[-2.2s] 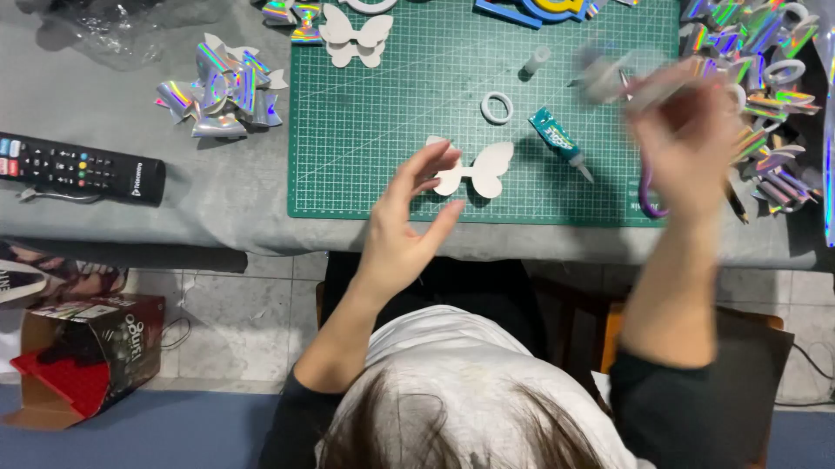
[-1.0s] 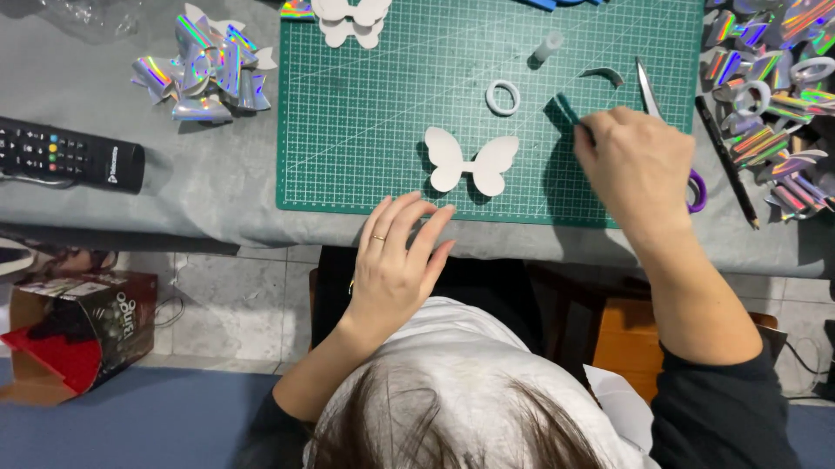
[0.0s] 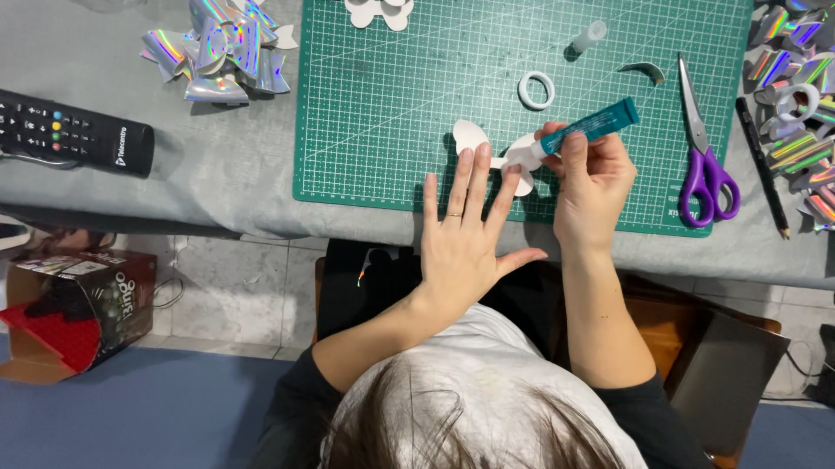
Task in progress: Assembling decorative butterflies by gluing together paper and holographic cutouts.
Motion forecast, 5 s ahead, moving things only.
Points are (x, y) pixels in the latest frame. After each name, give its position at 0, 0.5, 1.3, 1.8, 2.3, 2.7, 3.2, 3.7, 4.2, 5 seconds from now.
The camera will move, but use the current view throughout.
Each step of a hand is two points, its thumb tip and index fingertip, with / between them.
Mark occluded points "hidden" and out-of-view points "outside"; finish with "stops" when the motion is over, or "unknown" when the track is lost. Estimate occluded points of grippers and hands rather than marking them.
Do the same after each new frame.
teal glue tube: (583, 130) (579, 119) (561, 119) (556, 119) (555, 122) (556, 126) (555, 127) (559, 128) (562, 128) (641, 107)
left hand: (544, 255)/(513, 165) (546, 249)/(517, 162) (543, 244)/(517, 161) (541, 245)/(517, 163) (544, 246)/(518, 163) (544, 247)/(521, 164) (543, 246)/(520, 164) (544, 245)/(521, 164) (544, 246)/(522, 163) (551, 255)/(537, 172)
right hand: (577, 133)/(566, 133) (569, 132)/(564, 128) (544, 136)/(544, 134) (540, 136)/(541, 134) (541, 139)/(543, 137) (540, 141)/(544, 138) (538, 141)/(544, 138) (543, 142)/(549, 139) (546, 140)/(552, 139) (631, 116)/(629, 116)

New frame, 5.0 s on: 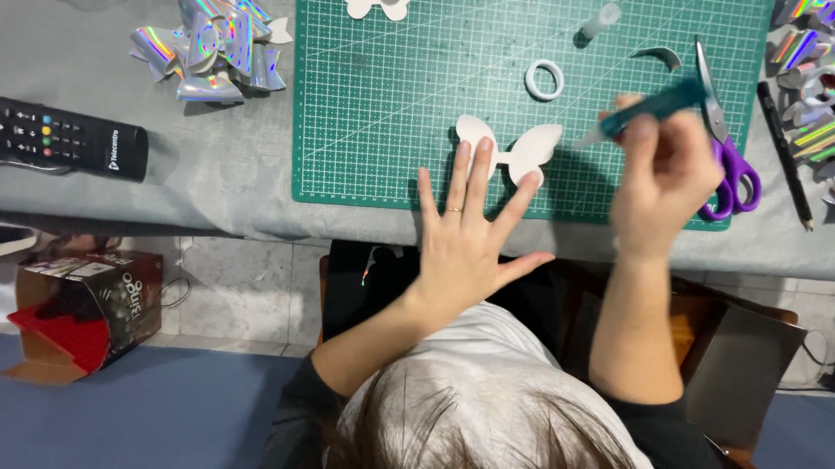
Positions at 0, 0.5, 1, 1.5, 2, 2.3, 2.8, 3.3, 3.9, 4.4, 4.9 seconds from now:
teal glue tube: (646, 111) (625, 120) (647, 143) stops
white elastic hair tie ring: (544, 79) (537, 70) (563, 74) (547, 135) (529, 149) (524, 152) (505, 152) (506, 149) (508, 142) (503, 154) (504, 151)
left hand: (551, 258)/(536, 173) (541, 60)/(519, 25) (558, 55)/(537, 50) (527, 134)/(537, 101) (520, 147)/(512, 107) (506, 151)/(506, 117) (486, 153)/(485, 134) (487, 150)/(487, 127) (499, 160)/(507, 150) (480, 178)/(492, 156) (477, 190)/(490, 161)
right hand: (635, 113)/(633, 112) (627, 113)/(645, 87) (568, 107)/(607, 69) (542, 137)/(572, 122) (524, 150)/(567, 140) (521, 149)/(557, 127) (513, 149)/(540, 128) (512, 150)/(536, 128) (507, 154)/(532, 127) (509, 158)/(533, 140) (514, 162)/(515, 161)

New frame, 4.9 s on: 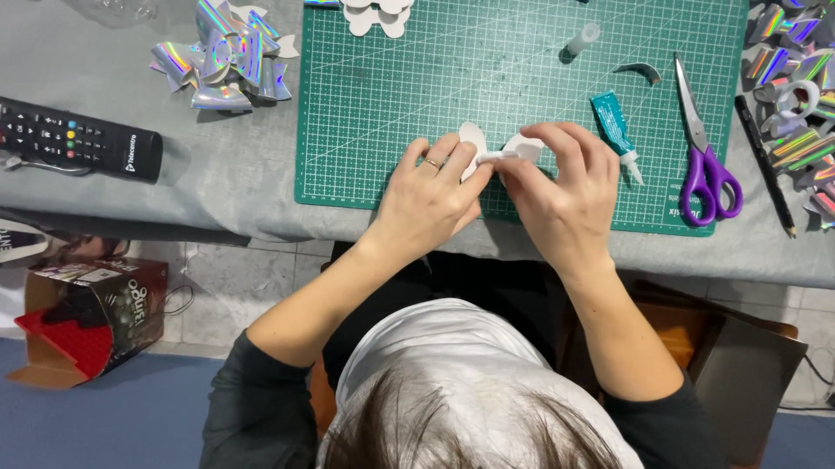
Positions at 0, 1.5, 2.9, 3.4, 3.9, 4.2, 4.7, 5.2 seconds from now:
white elastic hair tie ring: (497, 156) (499, 169) stops
white butterfly cutout: (496, 160) (496, 173) stops
left hand: (473, 193)/(484, 165) (477, 210)/(486, 174) (472, 205)/(489, 173) stops
right hand: (506, 166)/(506, 163) (511, 190)/(506, 175) (509, 194)/(509, 186) stops

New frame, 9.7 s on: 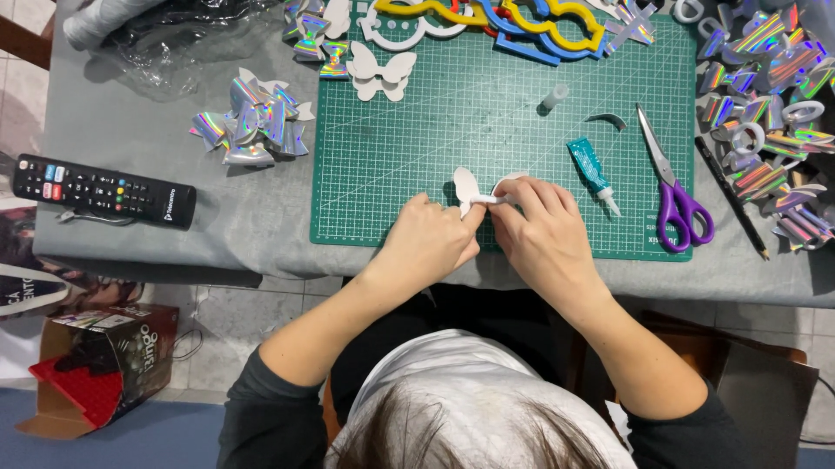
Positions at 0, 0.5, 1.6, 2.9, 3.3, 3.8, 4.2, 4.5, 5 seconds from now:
left hand: (473, 240)/(473, 204) (471, 237)/(472, 207) (468, 236)/(474, 205) (459, 228)/(476, 199) (463, 230)/(474, 200) (467, 232)/(473, 200) stops

